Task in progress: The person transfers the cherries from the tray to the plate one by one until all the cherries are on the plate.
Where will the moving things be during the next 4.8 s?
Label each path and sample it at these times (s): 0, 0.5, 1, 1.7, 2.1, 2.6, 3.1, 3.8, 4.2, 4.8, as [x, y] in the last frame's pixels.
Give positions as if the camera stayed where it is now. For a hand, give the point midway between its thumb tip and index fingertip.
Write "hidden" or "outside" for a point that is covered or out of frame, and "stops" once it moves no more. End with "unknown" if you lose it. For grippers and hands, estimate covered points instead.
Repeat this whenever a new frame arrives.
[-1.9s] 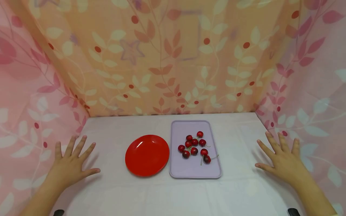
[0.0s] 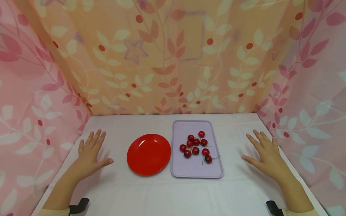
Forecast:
dark red cherry with stem: [209, 159] [209, 159] [209, 159] [209, 159] [209, 159] [209, 159] [208, 159] [211, 155] [210, 149] [197, 142]
left hand: [108, 148] [113, 146] [121, 148] [126, 151] [128, 155] [130, 159] stops
right hand: [245, 148] [240, 147] [233, 148] [225, 146] [224, 150] [221, 155] [220, 157] [223, 153] [223, 146] [208, 138]

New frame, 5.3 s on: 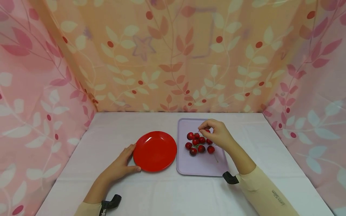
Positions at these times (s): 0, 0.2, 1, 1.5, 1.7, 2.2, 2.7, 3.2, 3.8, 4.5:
dark red cherry with stem: [190, 136] [184, 136] [162, 134] [154, 137] [153, 138] [155, 142] [157, 140] stops
right hand: [199, 131] [193, 130] [165, 128] [157, 129] [155, 130] [155, 131] [157, 129] [165, 128] [187, 136] [210, 149]

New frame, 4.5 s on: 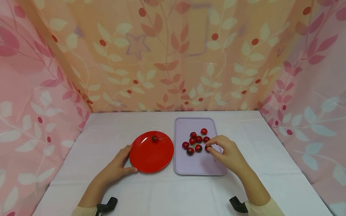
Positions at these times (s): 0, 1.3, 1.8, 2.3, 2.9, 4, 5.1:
red cherry with stem: [208, 148] [208, 148] [208, 148] [207, 148] [206, 152] [193, 144] [158, 136]
right hand: [207, 148] [213, 157] [213, 157] [215, 156] [216, 154] [202, 145] [162, 130]

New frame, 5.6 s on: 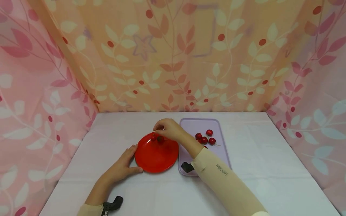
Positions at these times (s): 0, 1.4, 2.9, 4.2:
red cherry with stem: [153, 137] [158, 150] stops
right hand: [154, 132] [157, 130] [200, 142] [220, 143]

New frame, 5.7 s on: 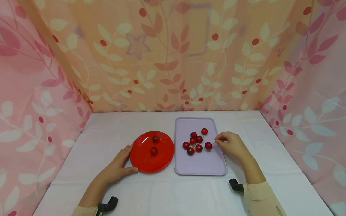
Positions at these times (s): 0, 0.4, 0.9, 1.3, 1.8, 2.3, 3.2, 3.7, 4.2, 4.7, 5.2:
red cherry with stem: [208, 146] [207, 144] [204, 143] [193, 142] [178, 142] [165, 142] [161, 142] [158, 145] stops
right hand: [216, 142] [215, 140] [211, 139] [200, 137] [183, 135] [168, 135] [159, 139] [160, 138] [175, 138] [189, 141] [198, 143]

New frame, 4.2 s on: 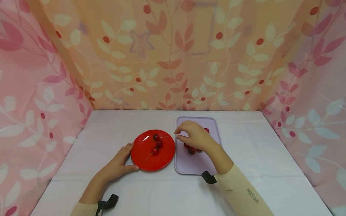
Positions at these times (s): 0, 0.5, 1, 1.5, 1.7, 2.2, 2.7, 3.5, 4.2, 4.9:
red cherry with stem: [192, 150] [192, 150] [192, 150] [192, 150] [192, 150] [192, 150] [191, 151] [196, 145] [189, 144] [172, 143]
right hand: [176, 137] [191, 141] [199, 143] [201, 145] [200, 146] [197, 145] [197, 146] [196, 142] [189, 139] [171, 139]

